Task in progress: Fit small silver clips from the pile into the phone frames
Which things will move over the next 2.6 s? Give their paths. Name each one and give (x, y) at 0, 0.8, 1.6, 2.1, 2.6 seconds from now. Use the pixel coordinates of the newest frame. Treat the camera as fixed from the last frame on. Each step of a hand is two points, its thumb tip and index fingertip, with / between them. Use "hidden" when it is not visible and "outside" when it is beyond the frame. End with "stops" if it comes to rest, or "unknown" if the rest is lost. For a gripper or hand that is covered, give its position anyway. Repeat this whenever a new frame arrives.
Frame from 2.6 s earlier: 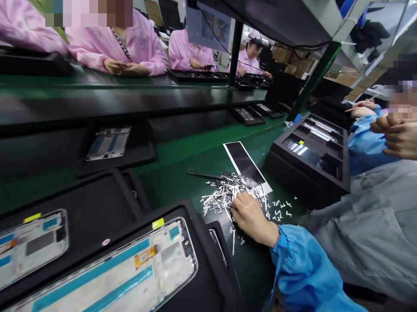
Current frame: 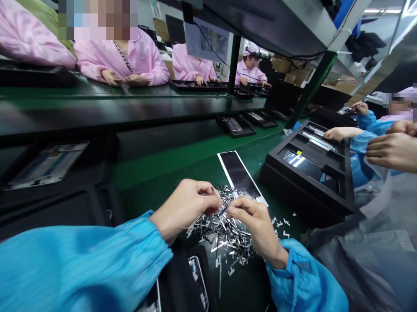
small silver clip: (223, 207) hidden hidden (222, 218) (201, 223)
left hand: (218, 203)/(218, 208) (212, 209)/(206, 216) (211, 204)/(205, 214) (219, 217)/(210, 230) (208, 225)/(195, 240)
right hand: (229, 209)/(228, 217) (228, 208)/(227, 219) (229, 207)/(227, 211) (228, 215)/(229, 225) (223, 218)/(216, 215)

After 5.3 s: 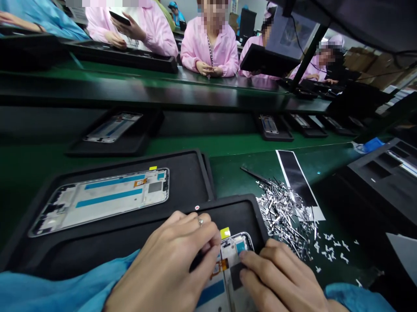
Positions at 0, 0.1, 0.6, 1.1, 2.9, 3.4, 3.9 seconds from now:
left hand: (218, 234)/(213, 258) (219, 237)/(212, 263) (215, 234)/(216, 260) (213, 233)/(218, 256) (203, 239)/(215, 259) unknown
right hand: (264, 278)/(242, 280) (256, 279)/(236, 280) (255, 276)/(238, 275) (250, 274)/(234, 268) unknown

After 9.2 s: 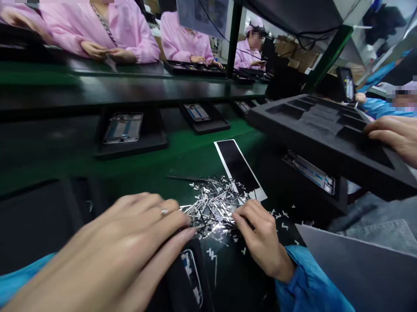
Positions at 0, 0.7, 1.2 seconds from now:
small silver clip: hidden (228, 198) (230, 221)
left hand: (179, 232)/(178, 230) (232, 198)/(236, 203) (233, 219)/(228, 238)
right hand: (238, 212)/(235, 227) (234, 208)/(233, 223) (237, 221)/(232, 232)

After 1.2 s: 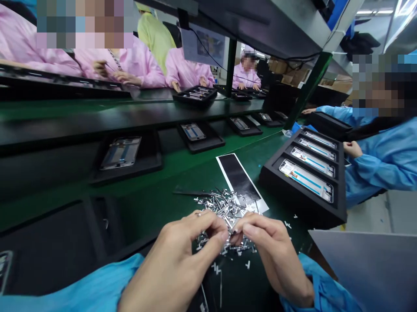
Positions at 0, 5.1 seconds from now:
small silver clip: (231, 231) outside
left hand: (234, 229)/(230, 247) outside
right hand: (238, 231)/(233, 241) outside

